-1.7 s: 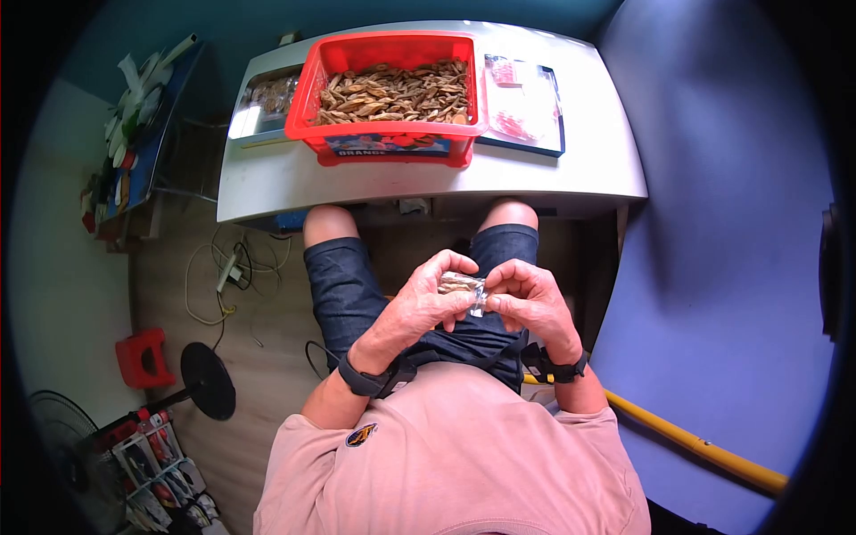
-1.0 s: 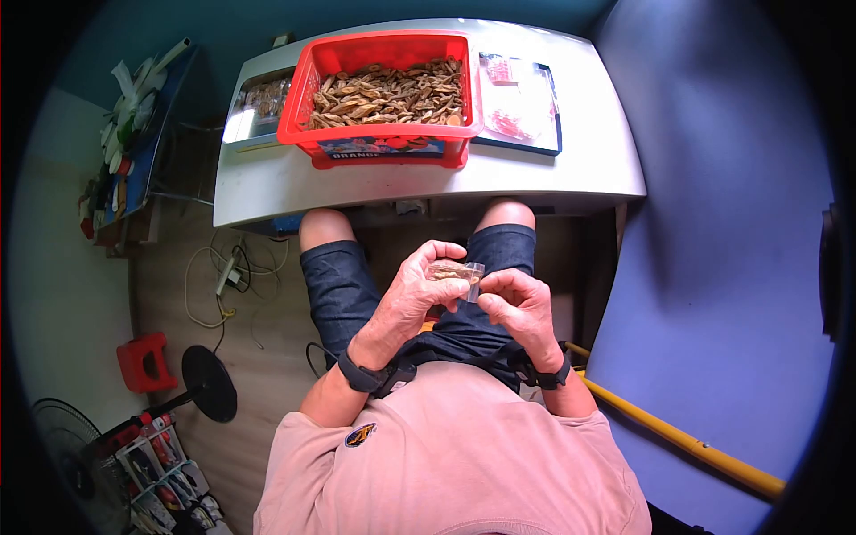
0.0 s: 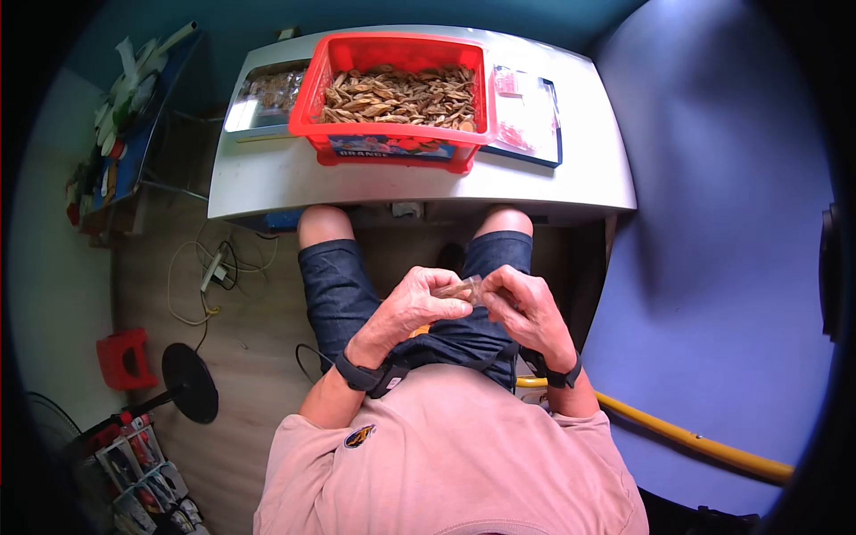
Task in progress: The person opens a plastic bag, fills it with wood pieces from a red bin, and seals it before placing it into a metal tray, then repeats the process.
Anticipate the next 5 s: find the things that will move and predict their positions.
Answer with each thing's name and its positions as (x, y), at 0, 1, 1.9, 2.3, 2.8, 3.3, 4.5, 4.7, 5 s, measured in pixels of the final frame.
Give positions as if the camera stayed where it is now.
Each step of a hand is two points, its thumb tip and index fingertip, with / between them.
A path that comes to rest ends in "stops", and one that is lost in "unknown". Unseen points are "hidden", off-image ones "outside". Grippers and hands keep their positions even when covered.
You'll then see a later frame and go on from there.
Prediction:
small clear bag of wood pieces: (457, 290) (382, 259) (248, 88) (256, 102) (257, 99) (251, 92) hidden hidden hidden
left hand: (471, 311)/(467, 301) (398, 261)/(388, 260) (239, 90)/(239, 92) (245, 104)/(243, 106) (248, 103)/(245, 104) (249, 95)/(243, 102) (343, 251)/(349, 250) stops
right hand: (489, 295)/(492, 295) (399, 259)/(385, 245) (431, 323)/(422, 314) (442, 306)/(431, 299) (441, 302)/(433, 295) (440, 301)/(432, 294) (541, 123)/(536, 128) (536, 120)/(535, 131) (532, 112)/(534, 131)

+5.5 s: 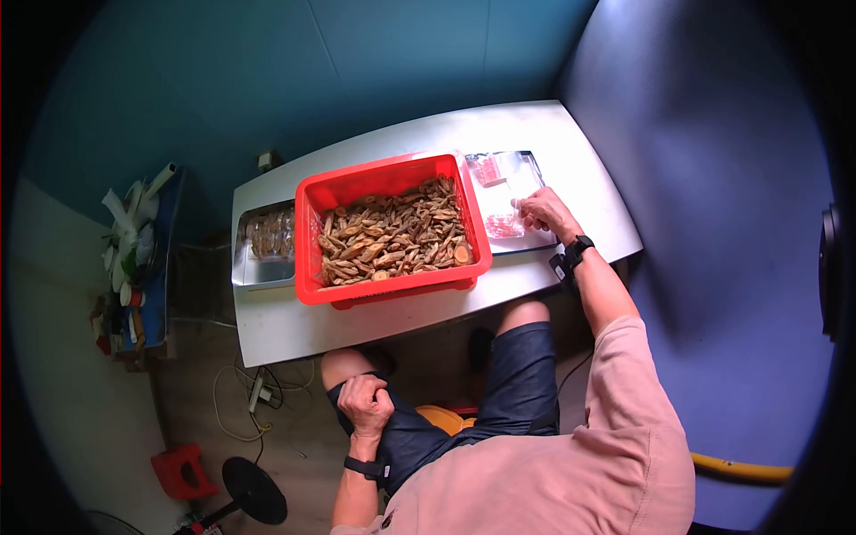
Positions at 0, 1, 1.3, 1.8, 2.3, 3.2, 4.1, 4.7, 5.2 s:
small clear zip bag: hidden hidden (515, 217) (535, 214) (525, 303) (477, 388) (478, 422) (487, 426) (489, 424)
right hand: (513, 201)/(524, 218) (520, 210)/(523, 219) (524, 209)/(525, 217) (539, 208)/(539, 208) (533, 306)/(532, 301) (495, 388)/(495, 378) (487, 438)/(479, 426) stops

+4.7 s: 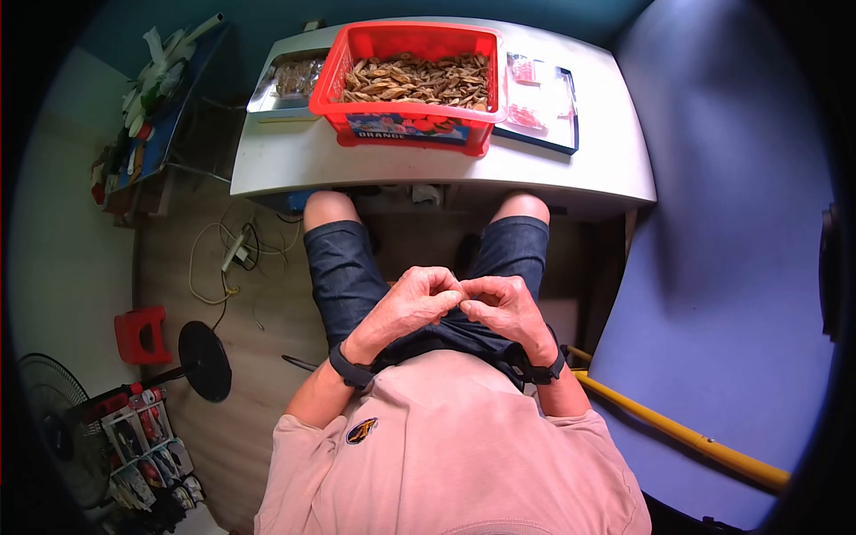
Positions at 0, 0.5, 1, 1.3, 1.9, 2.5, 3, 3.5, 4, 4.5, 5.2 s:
small clear zip bag: (461, 289) (463, 289) (461, 295) (461, 301) (463, 295) (444, 300) (431, 315) (418, 330) (412, 321) (434, 287) (446, 239)
left hand: (462, 294)/(458, 301) (465, 292)/(458, 301) (455, 303)/(445, 306) (452, 306)/(444, 308) (463, 317)/(466, 272) (457, 317)/(448, 292) (454, 336)/(440, 320) (436, 359)/(429, 340) (429, 350)/(417, 332) (454, 314)/(442, 299) (464, 271)/(459, 249)
right hand: (464, 303)/(457, 291) (464, 304)/(457, 295) (467, 301)/(465, 298) (462, 303)/(463, 297) (467, 289)/(475, 294) (460, 289)/(462, 284) (457, 333)/(439, 319) (430, 353)/(431, 347) (424, 346)/(416, 336) (449, 304)/(442, 293) (467, 250)/(459, 245)

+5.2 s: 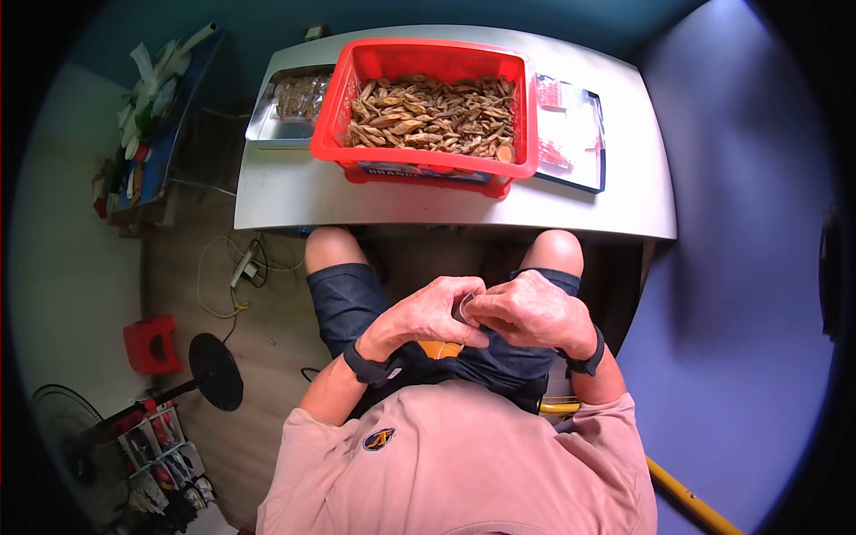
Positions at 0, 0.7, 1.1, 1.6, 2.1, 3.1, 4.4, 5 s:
small clear zip bag: (464, 309) (444, 175) (435, 143) (421, 133) (416, 126) (425, 91) (406, 107) (411, 112)
dark pointed wood piece: hidden hidden hidden hidden hidden (557, 52) (532, 54) (499, 75)
left hand: (481, 342)/(477, 317) (466, 209)/(457, 181) (455, 159)/(438, 137) (438, 139)/(421, 120) (431, 136)/(413, 115) (471, 111)/(449, 91) (445, 114)/(422, 107) (447, 118)/(423, 112)
right hand: (486, 324)/(477, 319) (472, 137)/(456, 125) (436, 95)/(424, 89) (399, 110)/(390, 103) (401, 109)/(399, 102) (563, 47)/(556, 48) (529, 59)/(533, 43) (506, 84)/(508, 61)

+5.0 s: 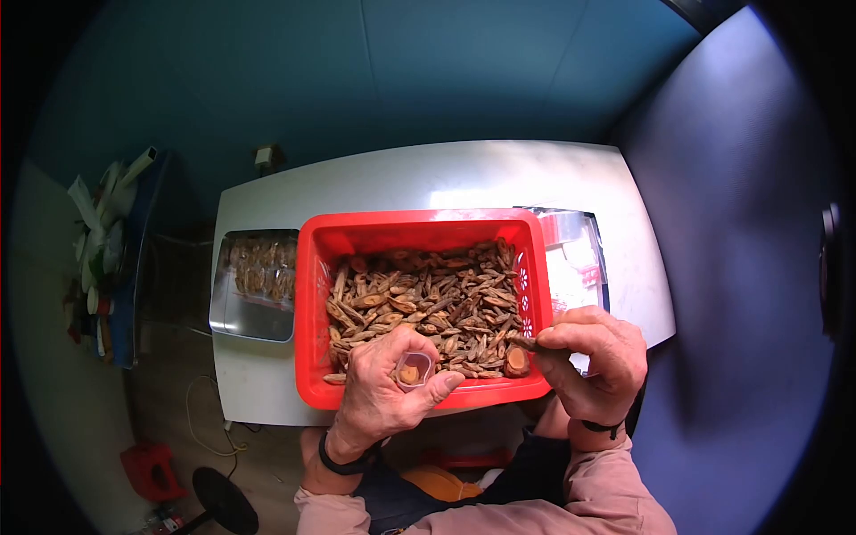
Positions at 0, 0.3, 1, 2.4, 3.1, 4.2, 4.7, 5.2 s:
small clear zip bag: (415, 369) (415, 368) (419, 366) (436, 378) (484, 421) (419, 467) (427, 461) (410, 423)
dark pointed wood piece: (532, 344) (522, 355) (516, 353) (486, 383) (485, 426) hidden hidden hidden
left hand: (461, 377)/(428, 364) (462, 375)/(429, 361) (462, 377)/(429, 362) (477, 395)/(442, 377) (500, 439)/(483, 417) (434, 491)/(409, 464) (442, 481)/(416, 455) (434, 440)/(407, 416)
right hand: (539, 347)/(547, 329) (528, 361)/(530, 346) (523, 358)/(526, 344) (501, 391)/(510, 375) (488, 432)/(488, 416) (360, 312)/(357, 299) (352, 311)/(352, 300) (363, 320)/(371, 307)

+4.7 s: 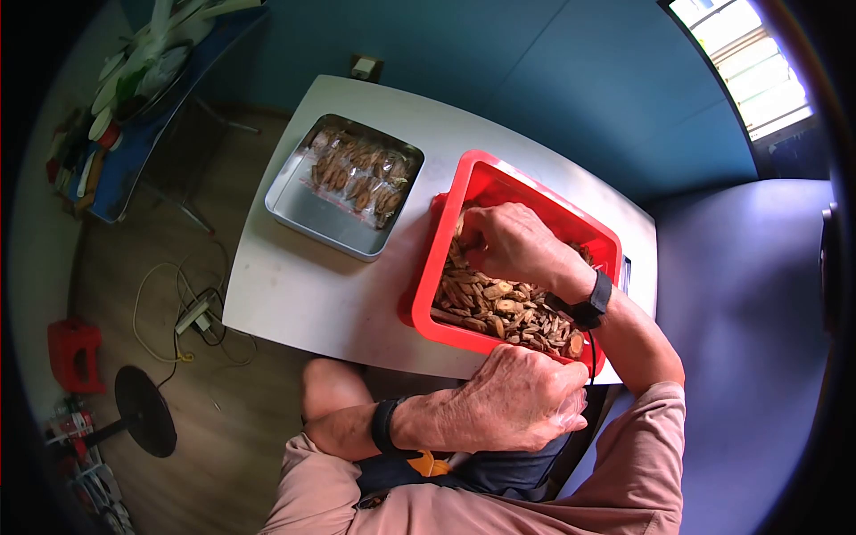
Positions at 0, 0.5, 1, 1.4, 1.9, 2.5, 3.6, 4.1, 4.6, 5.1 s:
small clear zip bag: (572, 401) (556, 367) (545, 335) (540, 330) (542, 332) (539, 330) (542, 339) (576, 410) (579, 413) (568, 389)
thin brown wood piece: hidden (563, 252) (604, 324) (597, 332) (582, 335) (553, 331) hidden hidden hidden hidden
left hand: (582, 420)/(561, 396) (577, 384)/(552, 361) (567, 354)/(543, 338) (563, 349)/(541, 331) (564, 350)/(541, 331) (546, 336)/(541, 320) (540, 335)/(538, 323) (579, 409)/(571, 388) (580, 411)/(568, 393) (572, 386)/(557, 369)
right hand: (478, 253)/(479, 242) (559, 265)/(558, 256) (623, 323)/(617, 304) (614, 327)/(610, 317) (597, 340)/(603, 325) (553, 344)/(565, 329) (565, 344)/(556, 325) (553, 273)/(544, 263) (482, 275)/(479, 264) (518, 267)/(526, 263)

